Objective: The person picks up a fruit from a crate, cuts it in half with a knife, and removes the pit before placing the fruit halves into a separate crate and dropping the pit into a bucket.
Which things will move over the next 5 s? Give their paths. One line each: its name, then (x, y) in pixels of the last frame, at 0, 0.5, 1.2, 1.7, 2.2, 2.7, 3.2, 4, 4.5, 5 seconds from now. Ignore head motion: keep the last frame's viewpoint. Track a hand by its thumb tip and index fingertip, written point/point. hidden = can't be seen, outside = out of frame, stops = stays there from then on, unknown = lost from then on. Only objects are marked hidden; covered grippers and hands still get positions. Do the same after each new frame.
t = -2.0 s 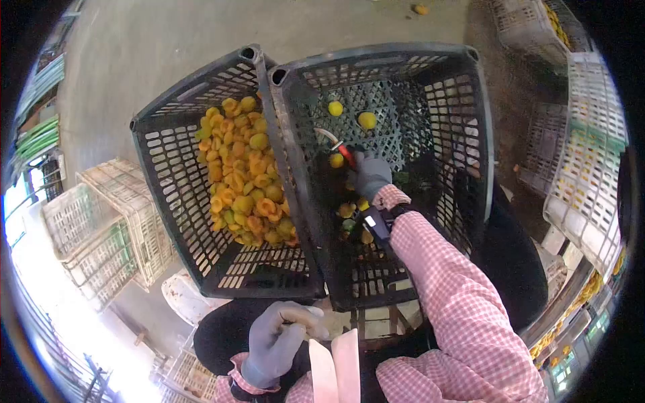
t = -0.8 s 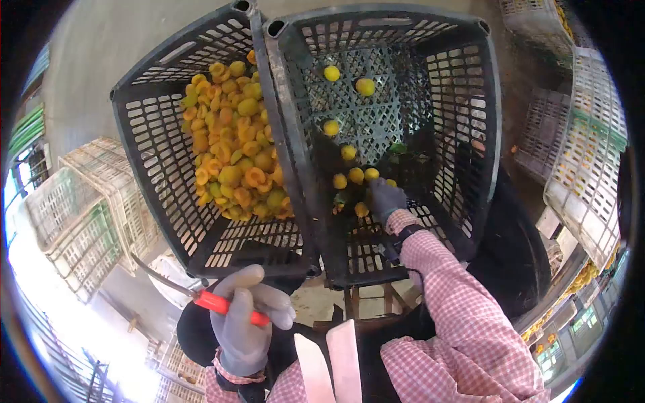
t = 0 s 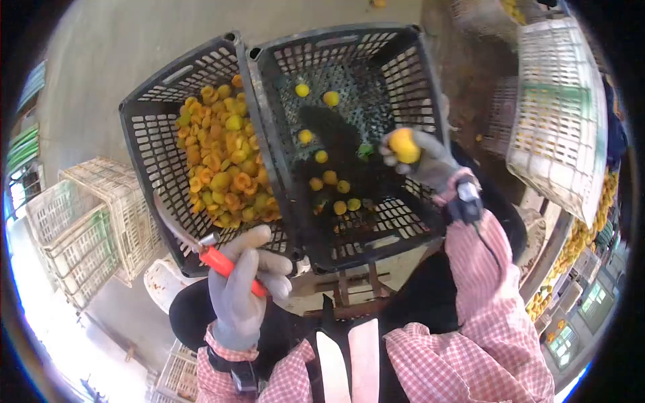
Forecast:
red-handled curved knife: (207, 253) (238, 270) (205, 258) (209, 255) (320, 333) (396, 381) (405, 393) (393, 397) (383, 396) (356, 381)
orange-yellow fruit: (404, 145) (527, 261) hidden hidden hidden hidden hidden hidden hidden hidden
yellow fruit: (344, 186) (344, 186) (336, 175) (328, 164) (420, 357) outside outside outside outside (478, 385)
left hand: (241, 250)/(259, 231) (277, 278)/(288, 256) (238, 256)/(252, 240) (245, 253)/(261, 237) (326, 341)/(326, 322) (399, 384)/(399, 377) (408, 398)/(408, 387) (392, 399)/(391, 396) (386, 393)/(396, 390) (373, 381)/(367, 372)
right hand: (417, 129)/(387, 139) (523, 264)/(528, 254) (341, 196)/(339, 180) (332, 176)/(325, 153) (391, 353)/(395, 310) outside/(442, 402) (451, 402)/(451, 386) outside outside (462, 390)/(474, 362)

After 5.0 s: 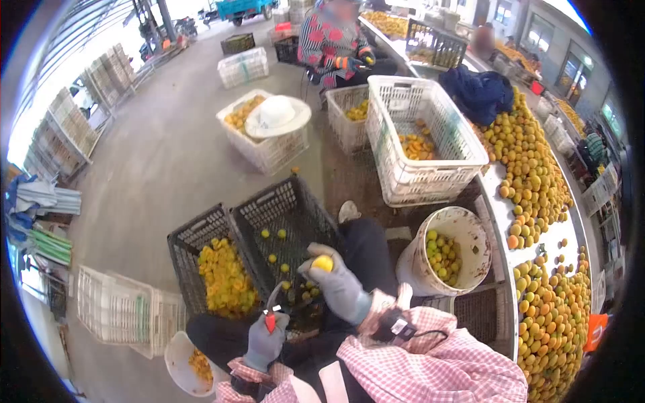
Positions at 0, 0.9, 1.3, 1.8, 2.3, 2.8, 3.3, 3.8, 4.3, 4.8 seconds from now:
red-handled curved knife: (270, 314) (282, 313) (283, 315) (284, 320) (280, 303) (277, 306) (255, 290) (276, 285) (299, 279) (299, 279)
yellow fruit: (322, 264) (301, 293) (296, 294) (295, 301) (292, 286) (286, 285) (296, 293) (310, 286) (298, 304) (303, 310)
left hand: (285, 319)/(282, 315) (289, 319)/(280, 305) (281, 320)/(274, 304) (285, 325)/(278, 314) (282, 311)/(275, 300) (289, 313)/(286, 309) (279, 298)/(266, 283) (293, 281)/(276, 271) (314, 314)/(292, 290) (312, 317)/(286, 303)
right hand: (312, 271)/(310, 254) (293, 314)/(285, 280) (289, 312)/(283, 286) (291, 317)/(285, 295) (284, 303)/(280, 275) (284, 288)/(280, 273) (302, 279)/(286, 290) (313, 271)/(308, 282) (291, 294)/(278, 299) (294, 292)/(282, 296)

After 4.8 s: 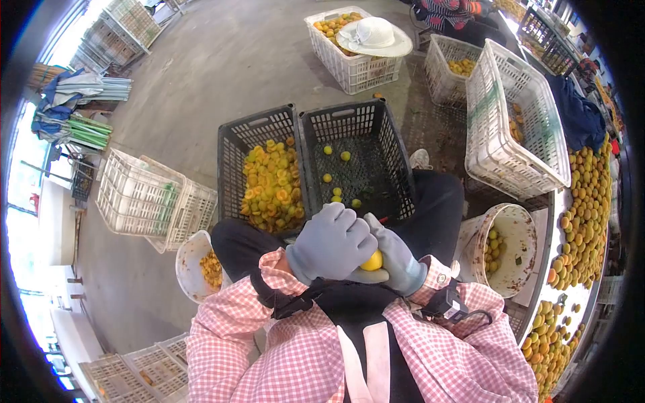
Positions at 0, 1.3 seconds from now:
yellow fruit: (370, 259) (351, 208)
left hand: (379, 271)/(357, 246) (236, 191)/(265, 192)
right hand: (365, 233)/(347, 232) (363, 189)/(345, 197)

